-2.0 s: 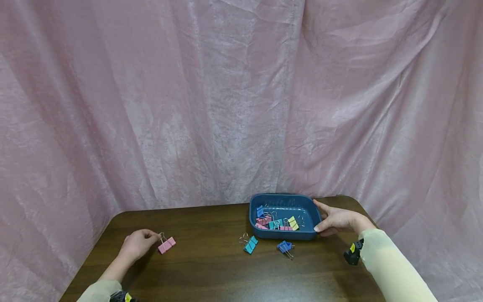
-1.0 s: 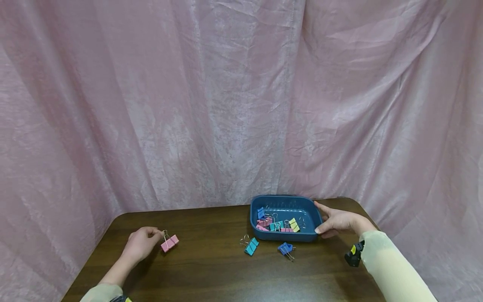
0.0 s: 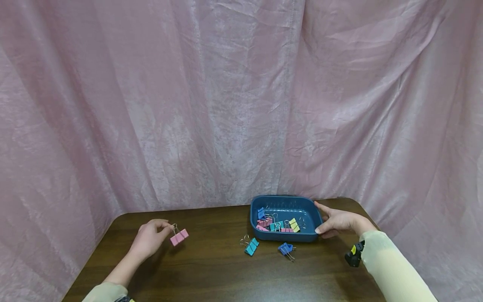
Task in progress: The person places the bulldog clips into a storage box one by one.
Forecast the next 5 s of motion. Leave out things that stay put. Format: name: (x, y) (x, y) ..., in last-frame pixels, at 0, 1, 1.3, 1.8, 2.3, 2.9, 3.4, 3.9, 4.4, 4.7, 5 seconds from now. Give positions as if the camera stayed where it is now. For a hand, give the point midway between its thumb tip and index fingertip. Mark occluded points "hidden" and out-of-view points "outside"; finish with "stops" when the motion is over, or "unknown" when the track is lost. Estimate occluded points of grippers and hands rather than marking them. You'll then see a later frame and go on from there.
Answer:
pink bulldog clip: (179, 237) (191, 232) (197, 231) (206, 228) (217, 227) (232, 224) (241, 221) (247, 216) (252, 214) (255, 214) (260, 214)
left hand: (172, 227) (183, 221) (189, 220) (198, 218) (209, 217) (224, 214) (233, 211) (239, 205) (244, 204) (247, 204) (251, 204)

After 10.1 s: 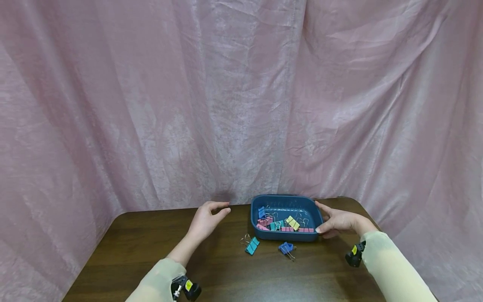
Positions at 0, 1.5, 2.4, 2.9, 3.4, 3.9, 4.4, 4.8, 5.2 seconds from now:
left hand: (228, 206) (237, 233) (242, 238) (243, 238) (244, 238) (244, 238) (242, 238) stops

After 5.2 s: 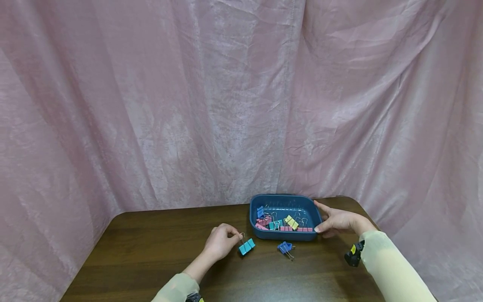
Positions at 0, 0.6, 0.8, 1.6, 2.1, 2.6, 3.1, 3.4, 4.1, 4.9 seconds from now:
teal bulldog clip: (247, 247) (243, 246) (241, 246) (240, 245) (239, 244) (239, 239) (244, 230) (248, 226) (255, 217) (265, 210)
left hand: (238, 237) (234, 237) (233, 237) (231, 235) (230, 234) (230, 229) (235, 220) (238, 216) (246, 207) (256, 200)

